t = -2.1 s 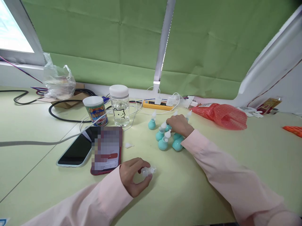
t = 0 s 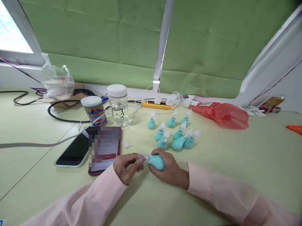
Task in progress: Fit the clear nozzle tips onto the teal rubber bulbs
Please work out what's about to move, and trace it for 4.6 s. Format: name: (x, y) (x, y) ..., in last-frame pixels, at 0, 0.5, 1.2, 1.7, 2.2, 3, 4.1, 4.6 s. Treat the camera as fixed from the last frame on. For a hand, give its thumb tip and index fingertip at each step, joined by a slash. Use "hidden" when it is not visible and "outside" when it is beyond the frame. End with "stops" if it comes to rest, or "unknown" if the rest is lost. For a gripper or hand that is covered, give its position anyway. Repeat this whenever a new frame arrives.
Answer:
clear plastic nozzle connector: (143, 158) (145, 159) (148, 153) (151, 155) (150, 158) (147, 160) (149, 168) (149, 162)
teal rubber bulb: (157, 162) (156, 161) (157, 157) (159, 159) (159, 162) (158, 164) (160, 170) (160, 173)
translucent white nozzle tip: (127, 146) (127, 146) hidden hidden (141, 153) (139, 156) (140, 164) (142, 156)
left hand: (144, 159)/(147, 166) (146, 159)/(147, 165) (136, 151)/(141, 146) (129, 148)/(136, 148) (138, 153)/(139, 152) (143, 156)/(142, 154) (147, 172)/(146, 161) (144, 159)/(148, 157)
right hand: (151, 165)/(152, 158) (155, 163)/(151, 159) (147, 164)/(151, 161) (150, 165)/(152, 164) (149, 166)/(152, 166) (150, 166)/(153, 167) (149, 180)/(154, 178) (148, 170)/(150, 176)

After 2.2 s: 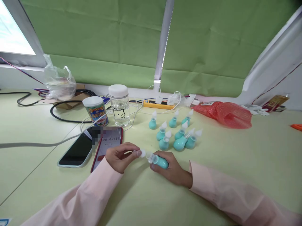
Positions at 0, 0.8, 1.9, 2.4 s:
clear plastic nozzle connector: (152, 158) (149, 160) (151, 168) (150, 162)
teal rubber bulb: (161, 163) (159, 164) (162, 170) (162, 174)
translucent white nozzle tip: (143, 153) (141, 156) (141, 164) (144, 156)
left hand: (140, 153)/(140, 152) (144, 156)/(144, 154) (150, 172)/(148, 161) (145, 159)/(149, 157)
right hand: (151, 166)/(153, 166) (152, 166)/(154, 167) (151, 180)/(156, 178) (150, 171)/(152, 176)

